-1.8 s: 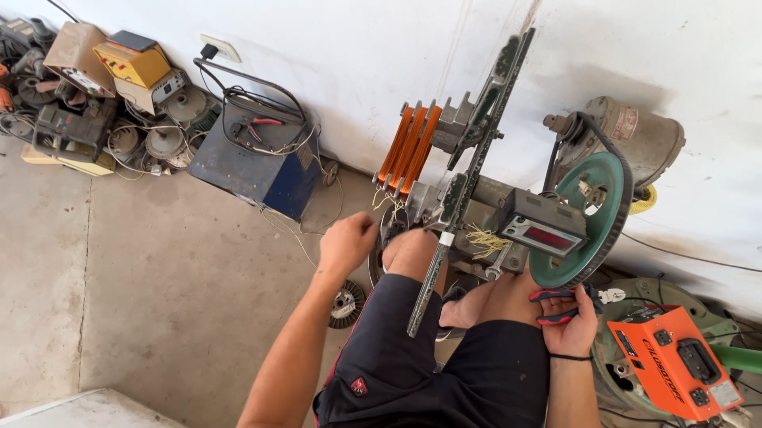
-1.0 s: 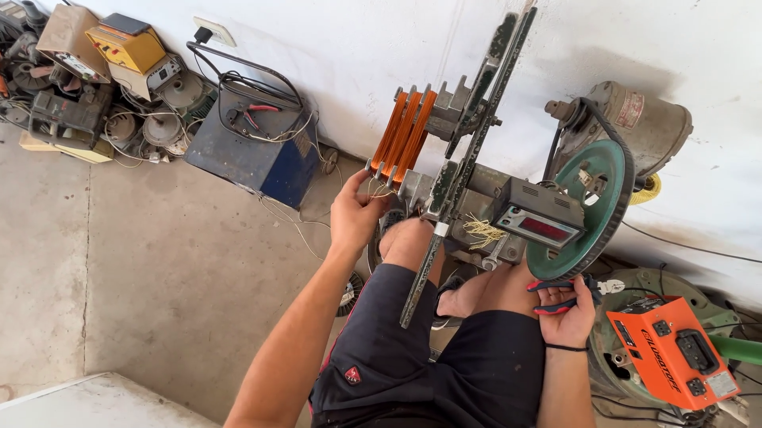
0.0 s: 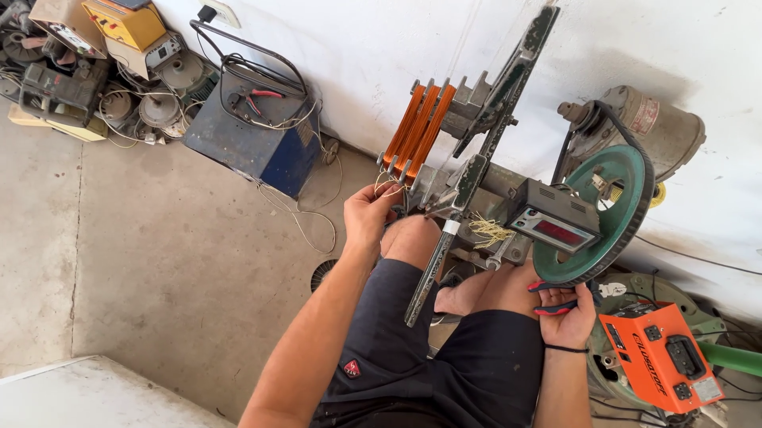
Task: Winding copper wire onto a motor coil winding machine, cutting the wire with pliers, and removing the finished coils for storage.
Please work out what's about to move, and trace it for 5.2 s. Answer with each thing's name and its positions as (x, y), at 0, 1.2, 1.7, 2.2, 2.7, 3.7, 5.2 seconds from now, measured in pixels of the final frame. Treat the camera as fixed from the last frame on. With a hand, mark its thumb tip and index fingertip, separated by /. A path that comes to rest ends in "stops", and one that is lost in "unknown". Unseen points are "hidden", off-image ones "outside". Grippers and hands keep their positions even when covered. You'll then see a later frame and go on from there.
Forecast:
left hand: (402, 188)/(398, 187) (394, 186)/(396, 189) (406, 206)/(387, 196) (402, 192)/(401, 189) (385, 200)/(388, 201) (408, 197)/(393, 165) (369, 211)/(379, 218)
right hand: (579, 281)/(574, 271) (577, 280)/(564, 277) (575, 281)/(567, 275) (577, 281)/(563, 272) (575, 282)/(565, 282) (573, 281)/(563, 291) (581, 282)/(576, 276)

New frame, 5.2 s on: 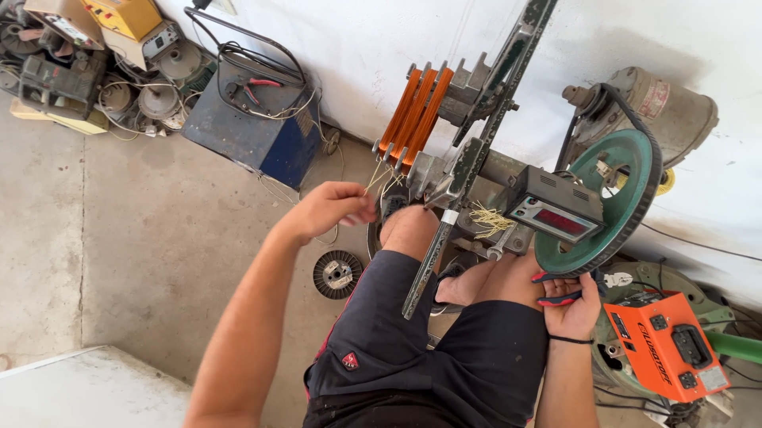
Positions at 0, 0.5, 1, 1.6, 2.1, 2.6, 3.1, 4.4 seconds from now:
red and black cutting pliers: (579, 287) (504, 376) stops
pale yellow tie string: (382, 178) (396, 185) (391, 178) (386, 181) (393, 187) (389, 183) (389, 180) (396, 181)
left hand: (365, 201)/(376, 208) (411, 200)/(377, 154) (407, 193)/(388, 169) (378, 190)/(372, 174) (383, 173)/(382, 175) (399, 185)/(402, 191) (394, 178)/(400, 205) (397, 188)/(394, 188)
right hand: (584, 272)/(579, 267) (497, 394)/(512, 371) (454, 324)/(457, 302) (395, 211)/(394, 185) (408, 194)/(400, 193) (386, 193)/(379, 208) (394, 204)/(399, 211) (392, 193)/(379, 207)

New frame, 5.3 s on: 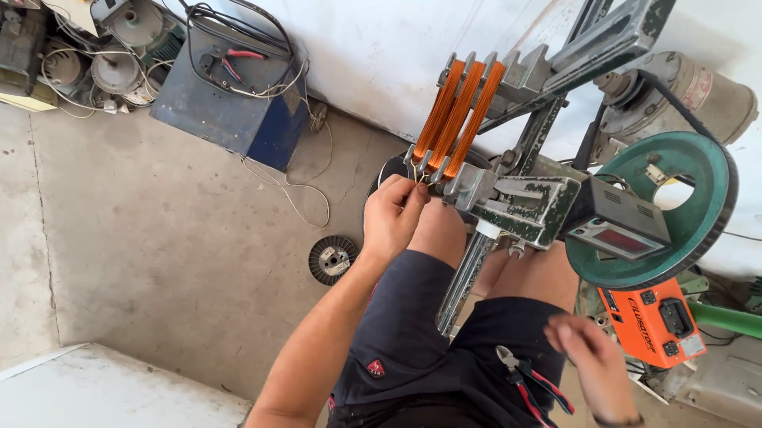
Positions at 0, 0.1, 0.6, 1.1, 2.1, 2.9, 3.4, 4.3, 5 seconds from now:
red and black cutting pliers: (526, 378) (526, 378) (529, 350) (441, 236) (431, 216) (425, 209) (421, 210) (416, 201) (534, 344)
metal winding form with copper coils: (498, 143) (497, 142) (494, 140) (494, 138) (495, 146) (504, 144) (502, 144) (504, 139) (472, 142)
pale yellow tie string: (420, 177) (419, 177) (424, 180) (424, 181) (415, 179) (412, 178) (410, 177) (404, 177) hidden
left hand: (419, 187)/(424, 204) (418, 188)/(423, 205) (419, 191)/(425, 207) (420, 187)/(430, 200) (412, 187)/(423, 202) (410, 185)/(420, 199) (405, 185)/(415, 199) (396, 183)/(406, 199) (475, 262)/(473, 260)
right hand: (562, 329)/(552, 321) (557, 366)/(556, 351) (525, 359)/(507, 341) (425, 265)/(415, 217) (422, 238)/(415, 212) (417, 233)/(414, 210) (420, 231)/(413, 202) (416, 223)/(417, 211) (511, 362)/(504, 354)

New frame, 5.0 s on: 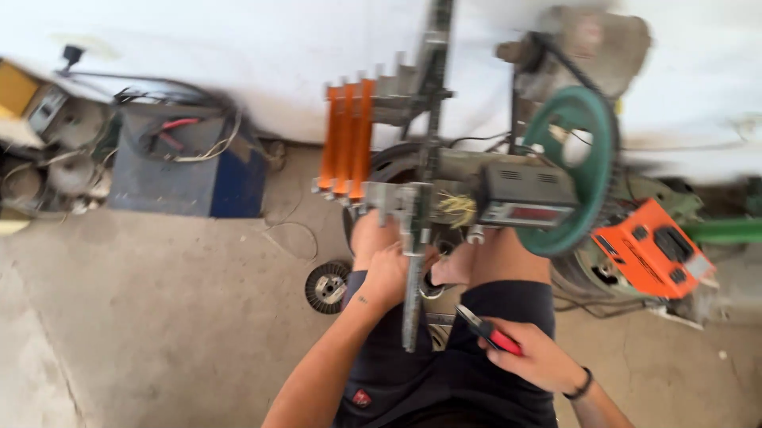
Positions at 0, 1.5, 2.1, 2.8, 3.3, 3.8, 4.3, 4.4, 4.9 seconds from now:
metal winding form with copper coils: (393, 149) (371, 160) (358, 151) (382, 158) (396, 153) (382, 166) stops
green pulley wheel: (564, 170) (537, 163) (539, 164) (548, 175) stops
thin copper wire strand: hidden hidden (375, 252) (371, 247) (368, 243) (358, 321) (309, 262) (296, 247) (316, 205)
left hand: (432, 261)/(430, 260) (396, 273)/(381, 230) (373, 258)/(376, 262) (423, 303)/(416, 298) (368, 257)/(369, 262) (354, 300)/(365, 286) (315, 245)/(326, 249) (316, 248)/(330, 242) (341, 222)/(341, 207)
right hand: (488, 352)/(481, 344) (556, 170)/(559, 161) (547, 168)/(555, 154) (407, 265)/(403, 277) (380, 294)/(378, 295) (374, 399)/(393, 409) (208, 291)/(209, 289) (210, 256)/(225, 224) (291, 196)/(275, 190)

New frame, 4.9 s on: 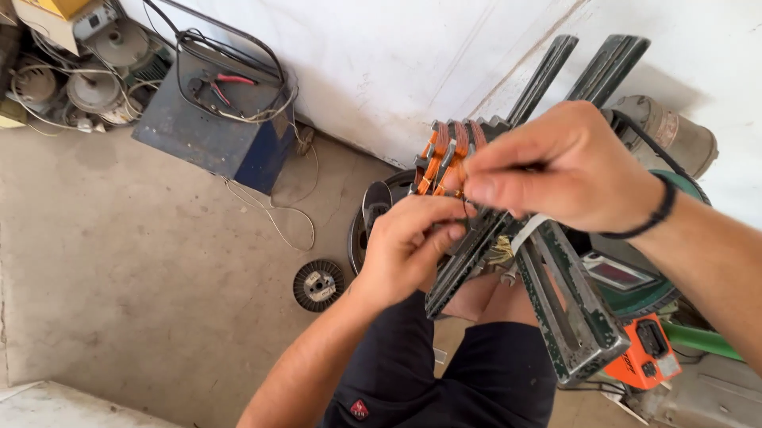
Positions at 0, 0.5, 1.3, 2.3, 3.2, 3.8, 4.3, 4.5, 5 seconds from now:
metal winding form with copper coils: (491, 188) (491, 188) (491, 188) (498, 177) (510, 177) (492, 188) stops
thin copper wire strand: (464, 207) (436, 204) (451, 186) (462, 188) hidden hidden hidden hidden hidden
left hand: (463, 229)/(468, 215) (446, 206)/(451, 202) (458, 208)/(459, 184) (464, 206)/(460, 203) (465, 189)/(474, 197) (416, 195)/(408, 173) (430, 189)/(431, 179) (433, 189)/(434, 179) (425, 198)/(417, 186)
right hand: (472, 192)/(453, 181) (449, 229)/(427, 223) (487, 158)/(463, 172) (511, 238)/(465, 194) (606, 162)/(611, 173) (597, 345)/(592, 332) (479, 242)/(476, 252) (475, 244)/(472, 249) (513, 276)/(509, 280)

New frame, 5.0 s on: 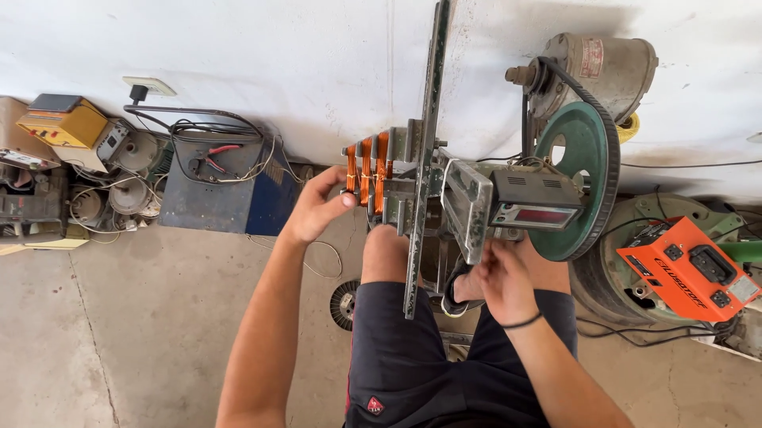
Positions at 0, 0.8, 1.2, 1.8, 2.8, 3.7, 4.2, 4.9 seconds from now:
thin copper wire strand: hidden (289, 205) (318, 197) (320, 229) (317, 195) (339, 211) (331, 184) (344, 192)
left hand: (359, 200)/(357, 191) (141, 225)/(167, 214) (284, 221)/(286, 178) (287, 282)/(298, 279) (291, 180)/(293, 185) (326, 254)/(332, 263) (289, 187)/(298, 185) (334, 183)/(320, 199)
right hand: (494, 244)/(491, 248) (453, 310)/(451, 315) (446, 311)/(444, 320) (452, 309)/(449, 317) (452, 309)/(447, 313) (442, 317)/(439, 318) stops

